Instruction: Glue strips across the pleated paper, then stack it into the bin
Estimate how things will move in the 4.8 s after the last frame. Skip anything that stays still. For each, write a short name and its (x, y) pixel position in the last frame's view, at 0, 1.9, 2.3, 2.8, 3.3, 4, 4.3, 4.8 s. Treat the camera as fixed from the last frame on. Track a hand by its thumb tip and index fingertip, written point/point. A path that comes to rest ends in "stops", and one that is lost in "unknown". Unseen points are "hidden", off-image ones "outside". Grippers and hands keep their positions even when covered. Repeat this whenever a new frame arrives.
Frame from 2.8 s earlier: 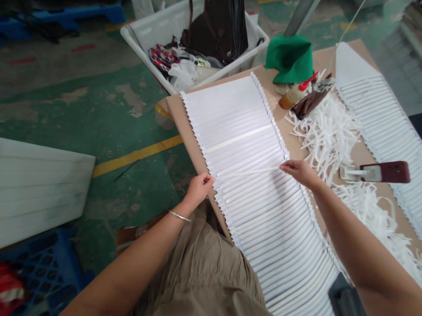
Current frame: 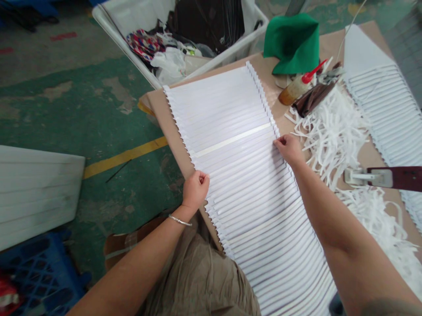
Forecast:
white paper strip: hidden hidden (309, 151) (254, 188) (230, 178) (239, 155) stops
left hand: (208, 177)/(206, 181) (210, 185)/(216, 177) (214, 190)/(220, 183) (237, 204)/(234, 210) (203, 185)/(201, 191) (204, 172)/(204, 177) stops

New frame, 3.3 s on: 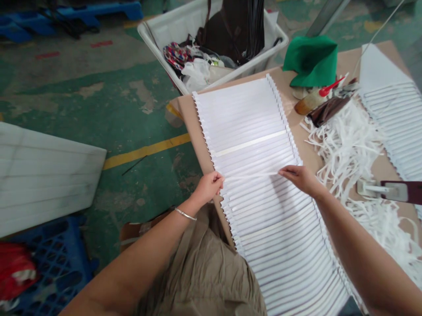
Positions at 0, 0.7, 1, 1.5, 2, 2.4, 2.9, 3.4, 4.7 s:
white paper strip: (251, 176) (258, 156) (258, 155) (258, 155) (257, 155) (257, 160) hidden hidden hidden
white paper strip: hidden hidden hidden hidden hidden hidden (310, 148) (262, 189) (256, 152)
left hand: (226, 180)/(223, 185) (225, 169)/(224, 174) (226, 169)/(224, 173) (225, 169)/(224, 173) (226, 169)/(222, 174) (227, 174)/(224, 179) (239, 182)/(239, 184) (260, 191)/(262, 192) (222, 163)/(222, 166)
right hand: (279, 174)/(279, 177) (292, 144)/(294, 148) (290, 144)/(292, 146) (289, 144)/(290, 146) (292, 144)/(293, 144) (321, 147)/(320, 146) (313, 150)/(312, 146) (266, 192)/(268, 199) (288, 140)/(290, 143)

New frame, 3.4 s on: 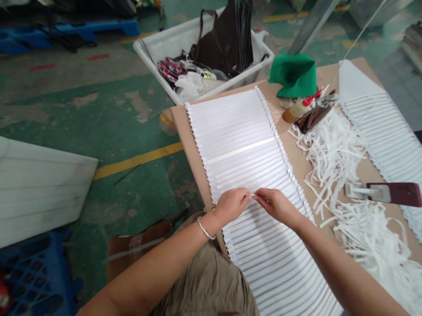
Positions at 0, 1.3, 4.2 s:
white paper strip: (252, 195) (247, 158) hidden
left hand: (250, 197)/(252, 198) (214, 170)/(214, 173) (166, 149)/(162, 157)
right hand: (255, 198)/(258, 204) (277, 146)/(280, 149) (186, 152)/(185, 148)

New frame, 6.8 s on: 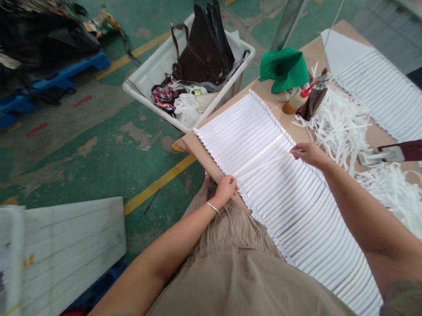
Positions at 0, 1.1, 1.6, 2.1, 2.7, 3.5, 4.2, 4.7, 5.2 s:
white paper strip: (264, 166) (263, 156) (262, 155) (261, 155) (258, 156) (258, 156) hidden hidden hidden
white paper strip: hidden hidden hidden hidden hidden (333, 161) (263, 185) (248, 181) (253, 166)
left hand: (236, 182)/(237, 185) (238, 176)/(236, 181) (239, 175)/(236, 181) (239, 175)/(236, 179) (232, 180)/(228, 186) (239, 179)/(237, 184) (244, 190)/(243, 194) (245, 184)/(244, 188) (233, 180)/(232, 184)
right hand: (290, 152)/(292, 155) (290, 139)/(289, 141) (289, 137)/(289, 138) (286, 137)/(286, 138) (324, 151)/(322, 150) (327, 165)/(326, 165) (286, 188)/(287, 191) (252, 184)/(252, 188) (277, 159)/(281, 163)

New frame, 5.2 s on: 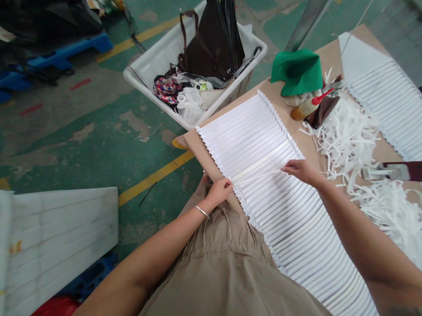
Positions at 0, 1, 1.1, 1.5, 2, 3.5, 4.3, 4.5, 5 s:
white paper strip: (258, 176) (267, 160) (267, 159) (267, 157) (266, 155) (269, 161) hidden hidden hidden
white paper strip: hidden hidden hidden hidden hidden (263, 189) (260, 163) (261, 160) (263, 156)
left hand: (233, 186)/(233, 190) (234, 178)/(234, 182) (234, 178)/(234, 182) (235, 177)/(234, 181) (236, 176)/(234, 179) (262, 195)/(262, 195) (233, 175)/(231, 178) stops
right hand: (282, 169)/(285, 173) (296, 144)/(297, 147) (296, 143)/(298, 145) (296, 141)/(296, 143) (291, 140)/(292, 141) (265, 197)/(264, 196) (289, 151)/(290, 155) (290, 146)/(292, 149) (292, 138)/(293, 141)

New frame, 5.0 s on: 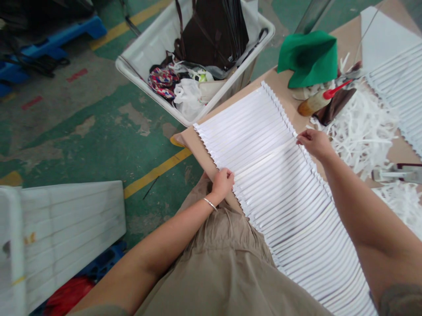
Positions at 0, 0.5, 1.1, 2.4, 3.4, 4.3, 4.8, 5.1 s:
white paper strip: hidden hidden hidden (268, 181) (261, 162) (262, 153) stops
left hand: (233, 175)/(232, 178) (233, 174)/(233, 178) (234, 173)/(233, 177) (260, 190)/(261, 189) (228, 174)/(229, 177) (230, 170)/(230, 174) (231, 169)/(229, 172) (232, 169)/(229, 171)
right hand: (299, 138)/(299, 141) (296, 134)/(298, 135) (293, 134)/(293, 136) (264, 191)/(264, 191) (293, 145)/(295, 148) (293, 131)/(294, 132) (292, 129)/(293, 130) (290, 130)/(291, 131)

